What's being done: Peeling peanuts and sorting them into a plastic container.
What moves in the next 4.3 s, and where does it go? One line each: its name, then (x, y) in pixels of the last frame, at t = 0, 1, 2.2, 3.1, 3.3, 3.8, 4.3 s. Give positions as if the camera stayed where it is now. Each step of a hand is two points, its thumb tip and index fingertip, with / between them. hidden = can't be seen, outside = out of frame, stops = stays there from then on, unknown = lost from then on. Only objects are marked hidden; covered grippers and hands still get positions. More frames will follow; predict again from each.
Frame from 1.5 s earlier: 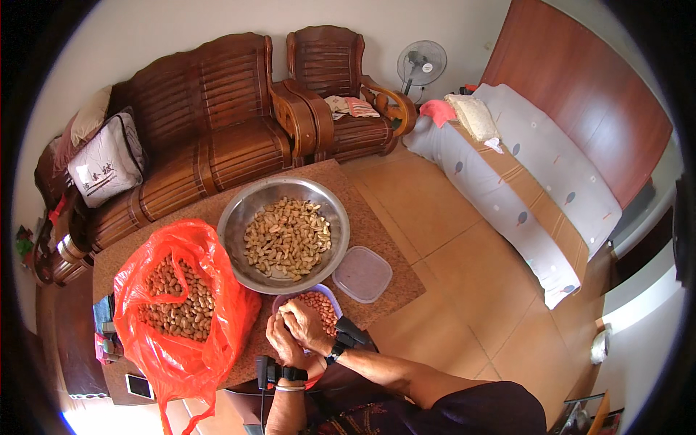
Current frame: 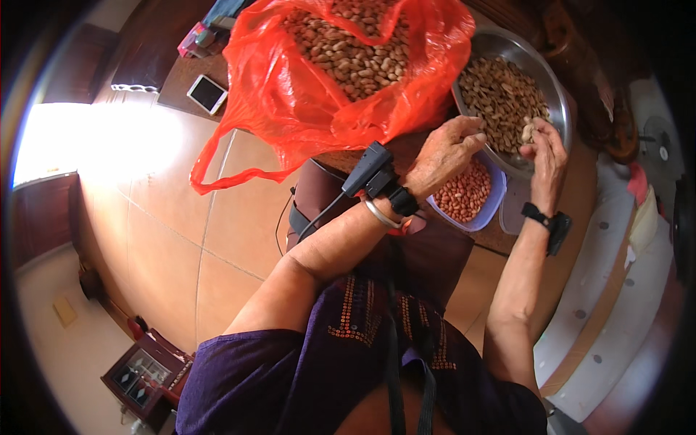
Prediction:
peanut pod: hidden hidden (473, 169) (523, 140) hidden hidden hidden
left hand: (482, 134)/(477, 118) (430, 126)/(436, 116) (472, 162)/(474, 170) (472, 151)/(475, 147) (440, 132)/(447, 126) (365, 110)/(377, 102) (425, 139)/(426, 152)
right hand: (535, 132)/(533, 121) (438, 122)/(437, 117) (485, 177)/(480, 171) (529, 143)/(529, 133) (495, 92)/(497, 82) (376, 71)/(376, 64) (436, 154)/(436, 147)

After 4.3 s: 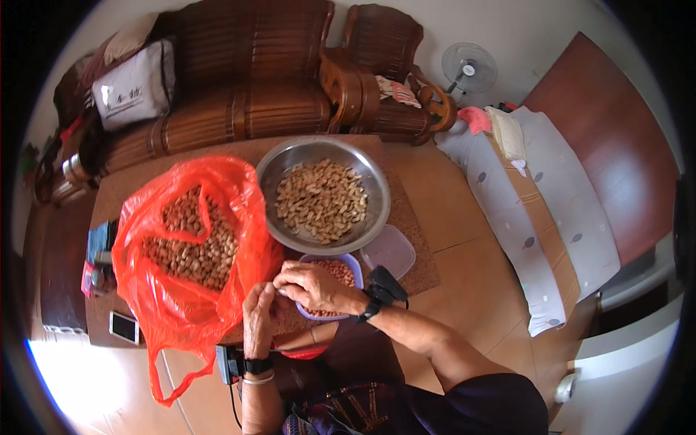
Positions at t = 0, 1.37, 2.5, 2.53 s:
peanut pod: (274, 287) (321, 273) (318, 215) (319, 206)
left hand: (267, 284)/(276, 291) (317, 275)/(322, 274) (300, 247)/(307, 245) (299, 246)/(306, 244)
right hand: (281, 288)/(278, 284) (330, 273)/(325, 273) (323, 210)/(318, 211) (323, 201)/(319, 202)

